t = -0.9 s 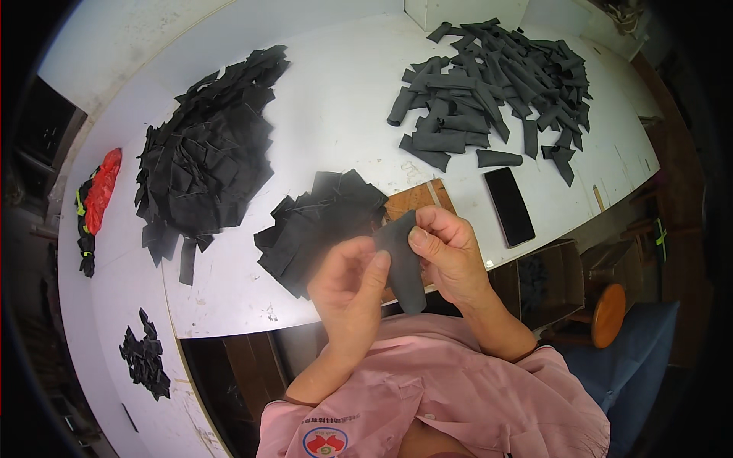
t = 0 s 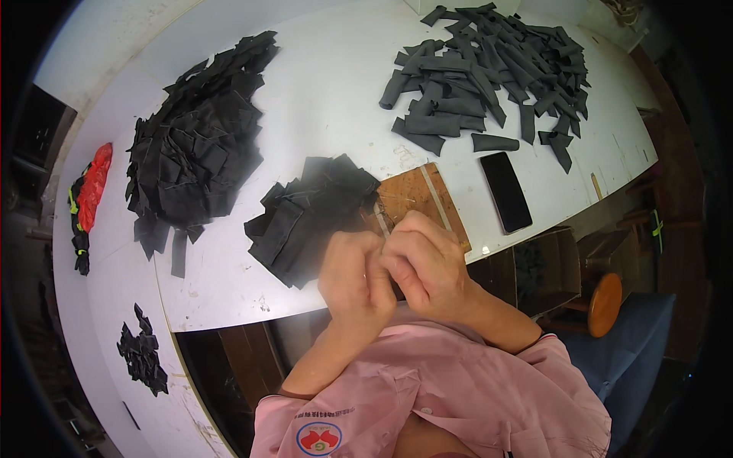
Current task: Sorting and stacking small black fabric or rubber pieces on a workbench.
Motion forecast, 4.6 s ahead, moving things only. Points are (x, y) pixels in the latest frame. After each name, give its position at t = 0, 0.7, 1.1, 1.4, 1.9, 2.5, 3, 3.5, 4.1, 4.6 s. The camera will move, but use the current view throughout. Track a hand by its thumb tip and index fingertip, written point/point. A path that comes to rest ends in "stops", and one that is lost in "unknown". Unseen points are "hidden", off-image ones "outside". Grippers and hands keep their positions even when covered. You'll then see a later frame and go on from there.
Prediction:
dark gray fabric sleeve: (395, 284) (397, 272) (392, 274) (394, 272) (382, 271) (404, 296) (273, 200) (306, 210) (350, 223) (359, 215)
left hand: (376, 251)/(379, 247) (369, 245)/(369, 237) (366, 242)/(380, 241) (365, 245)/(379, 241) (355, 255)/(361, 244) (345, 255)/(340, 248) (199, 226)/(202, 221) (231, 217)/(232, 212) (325, 230)/(321, 227) (346, 215)/(342, 209)
right hand: (389, 243)/(397, 244) (400, 226)/(399, 232) (392, 234)/(391, 238) (398, 234)/(393, 231) (394, 257)/(393, 250) (380, 247)/(367, 256) (390, 237)/(381, 252) (383, 242)/(377, 251) (371, 230)/(379, 221) (368, 230)/(378, 223)

